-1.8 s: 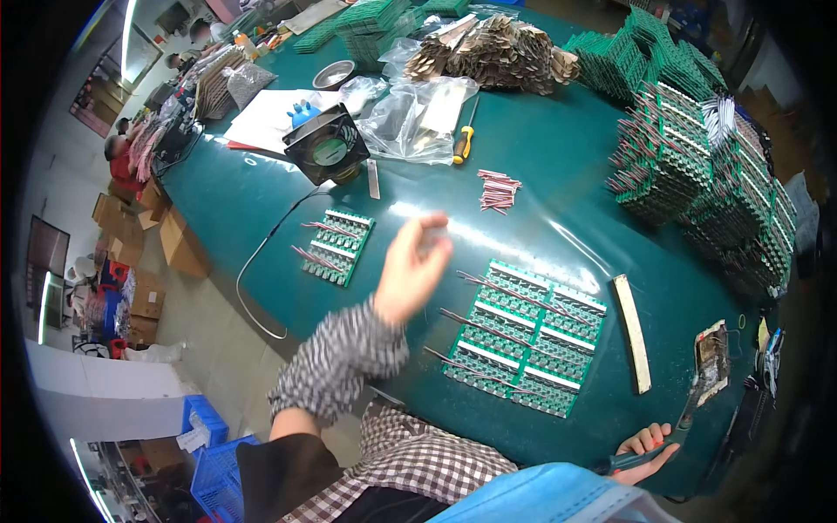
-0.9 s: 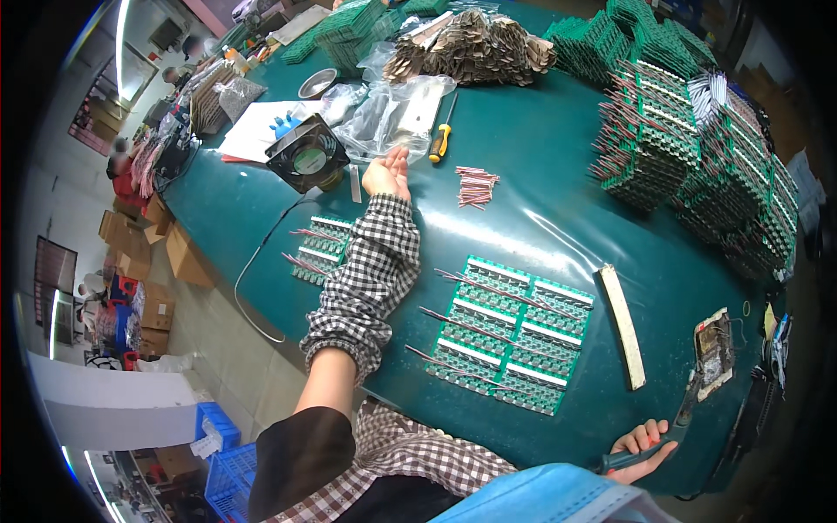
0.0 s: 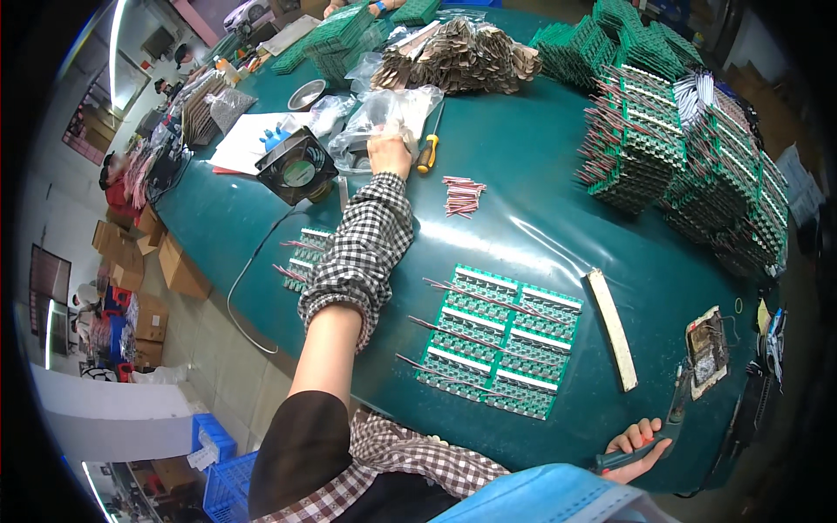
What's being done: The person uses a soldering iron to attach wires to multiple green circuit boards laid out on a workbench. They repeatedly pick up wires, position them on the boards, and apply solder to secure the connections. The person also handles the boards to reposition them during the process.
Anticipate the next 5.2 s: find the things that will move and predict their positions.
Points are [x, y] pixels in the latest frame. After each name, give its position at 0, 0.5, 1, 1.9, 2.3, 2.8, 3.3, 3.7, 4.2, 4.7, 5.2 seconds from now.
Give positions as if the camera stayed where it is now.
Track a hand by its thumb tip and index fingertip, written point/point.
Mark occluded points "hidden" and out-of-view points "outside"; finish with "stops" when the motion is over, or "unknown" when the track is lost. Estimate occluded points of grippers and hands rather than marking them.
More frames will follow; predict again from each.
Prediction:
green soldering gun with orange trigger: [668, 433] [666, 432] [662, 434] [692, 433] stops
cream notepad with clipped pen: [409, 115] [401, 132] [394, 181] [428, 247] [435, 249] [400, 235] [391, 163] [390, 167] [399, 127] [409, 118] [402, 132]
left hand: [398, 141]/[395, 127] [383, 156]/[382, 147] [390, 184]/[372, 166] [429, 250]/[425, 225] [443, 273]/[435, 247] [401, 231]/[397, 212] [383, 158]/[379, 147] [377, 159]/[372, 148] [395, 135]/[384, 122] [402, 122]/[393, 115] [392, 139]/[381, 140]
right hand: [668, 438]/[655, 426] [669, 435]/[656, 423] [665, 435]/[652, 425] [664, 443]/[665, 451] [458, 229]/[467, 229] [433, 218]/[445, 221] [561, 296]/[563, 293] [586, 313]/[587, 308] [576, 313]/[577, 310] [577, 317]/[576, 313] [572, 329]/[572, 323]

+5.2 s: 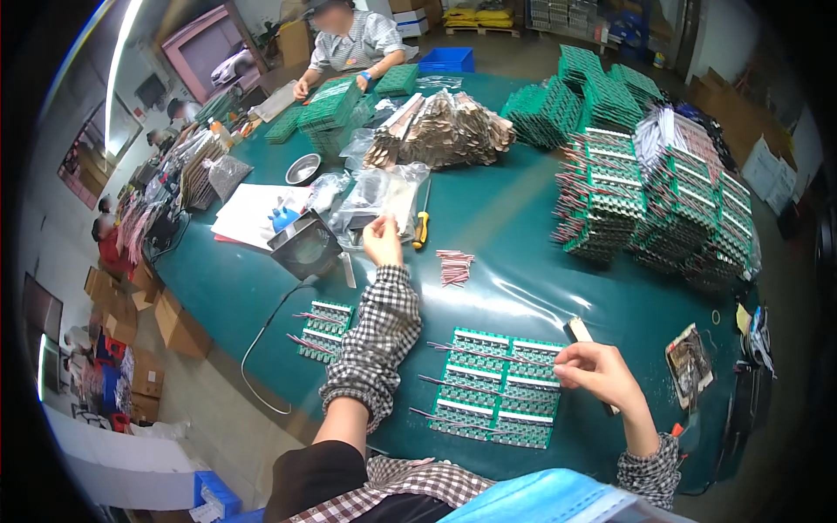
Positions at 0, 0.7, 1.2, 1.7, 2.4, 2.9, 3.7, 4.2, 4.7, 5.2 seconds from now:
green soldering gun with orange trigger: [688, 435] [688, 435] [688, 435] [688, 428] [715, 472] [676, 465] [654, 468] [620, 473] [607, 474] [631, 474]
left hand: [391, 216]/[381, 217] [392, 236]/[374, 230] [401, 248]/[373, 235] [475, 359]/[476, 338] [507, 434]/[515, 424] [508, 429]/[510, 426] [516, 429]/[518, 422] [563, 417]/[568, 405] [555, 406]/[562, 404] [525, 412]/[530, 396]
right hand: [560, 369]/[560, 364] [576, 416]/[577, 412] [665, 447]/[668, 445] [672, 430]/[665, 457] [699, 466]/[696, 460] [676, 468]/[667, 456] [651, 476]/[638, 468] [611, 488]/[600, 474] [595, 488]/[590, 471] [616, 487]/[613, 472]

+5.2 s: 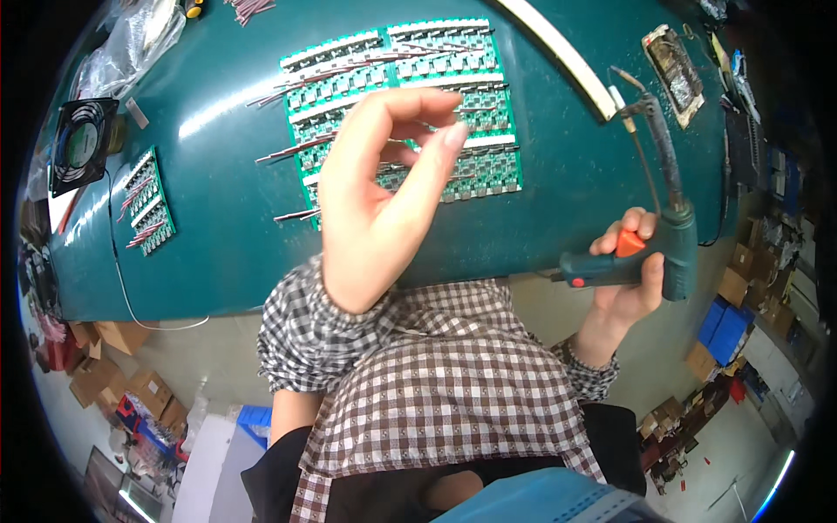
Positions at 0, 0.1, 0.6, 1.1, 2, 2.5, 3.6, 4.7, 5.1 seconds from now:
green soldering gun with orange trigger: [676, 233] [670, 224] [649, 228] [638, 248] [624, 257] [622, 256] [649, 169] [658, 167] [659, 172]
left hand: [457, 138]/[452, 104] [452, 174]/[451, 145] [439, 185]/[441, 179] [444, 183]/[444, 178] [454, 183]/[453, 180] [448, 180]/[449, 176] [468, 197]/[459, 189] [462, 186]/[453, 185] [461, 186]/[453, 186]
right hand: [657, 256]/[637, 224] [658, 250]/[636, 222] [644, 252]/[618, 231] [628, 272]/[610, 242] [606, 284]/[603, 246] [611, 280]/[598, 254] [661, 181]/[632, 166] stops

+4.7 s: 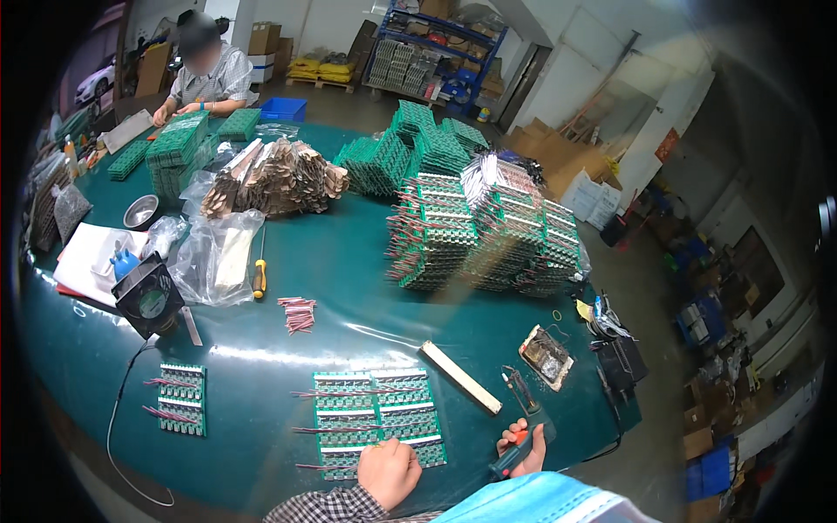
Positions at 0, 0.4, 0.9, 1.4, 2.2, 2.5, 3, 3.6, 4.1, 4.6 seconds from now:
green soldering gun with orange trigger: [539, 421] [540, 423] [541, 421] [540, 422] [538, 417] [548, 442] [544, 466] [523, 484] [522, 492] [515, 491]
right hand: [543, 425]/[525, 426] [544, 426]/[525, 427] [546, 427]/[527, 428] [545, 427]/[526, 428] [545, 423]/[525, 427] [552, 445]/[532, 450] [543, 482]/[524, 477] [513, 504]/[504, 493] [503, 513]/[510, 490] [494, 512]/[500, 498]

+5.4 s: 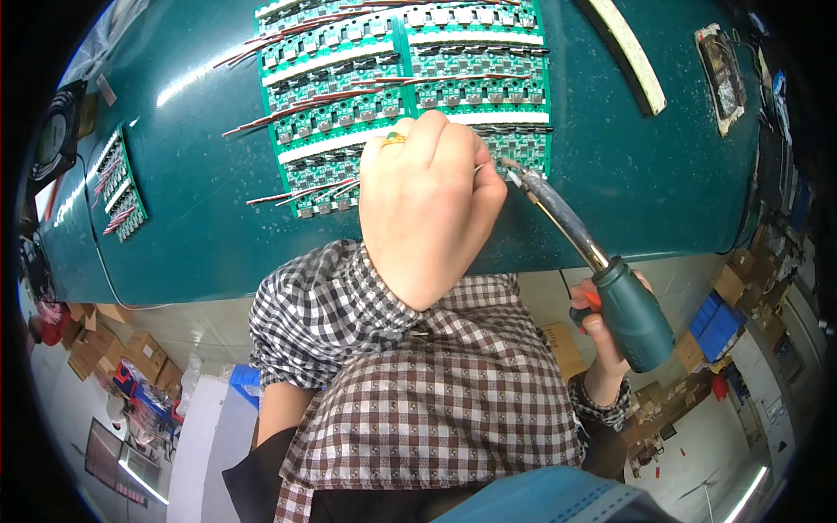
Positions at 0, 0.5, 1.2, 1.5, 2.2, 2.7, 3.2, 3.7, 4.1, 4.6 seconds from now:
green soldering gun with orange trigger: [621, 290] [619, 290] [639, 289] [667, 256] [704, 214] [706, 213] [708, 215] [702, 209] [694, 201] [697, 214]
short red and white wire: [480, 166] [479, 167] [477, 169] [462, 172] [430, 167] [453, 172] [460, 173] [451, 169] [444, 165] [444, 165]
right hand: [576, 313]/[592, 288] [573, 316]/[593, 289] [605, 316]/[612, 275] [656, 283]/[636, 244] [704, 240]/[675, 206] [705, 241]/[676, 207] [708, 244]/[680, 209] [704, 232]/[674, 204] [696, 216]/[669, 196] [697, 222]/[670, 202]

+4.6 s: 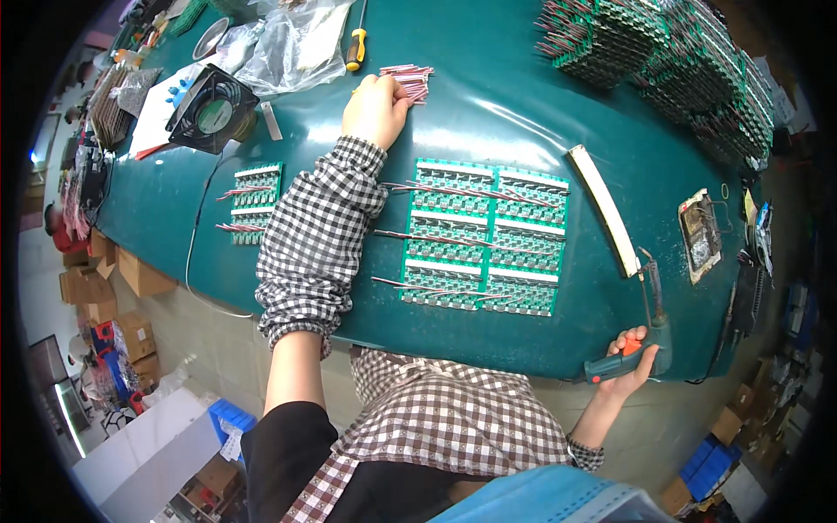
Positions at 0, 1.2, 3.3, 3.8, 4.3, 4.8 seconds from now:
green soldering gun with orange trigger: [659, 341] [647, 315] [623, 320] [647, 366] [640, 369] [627, 377]
short red and white wire: hidden [566, 325] [539, 324] [500, 301] [513, 297] [516, 297]
left hand: [406, 99]/[396, 96] [538, 332]/[552, 326] [545, 328]/[541, 322] [502, 302]/[504, 299] [515, 295]/[514, 294] [518, 296]/[517, 294]
right hand: [658, 347]/[640, 335] [617, 343]/[618, 311] [567, 333]/[593, 315] [634, 386]/[625, 358] [628, 388]/[626, 359] [615, 397]/[614, 369]

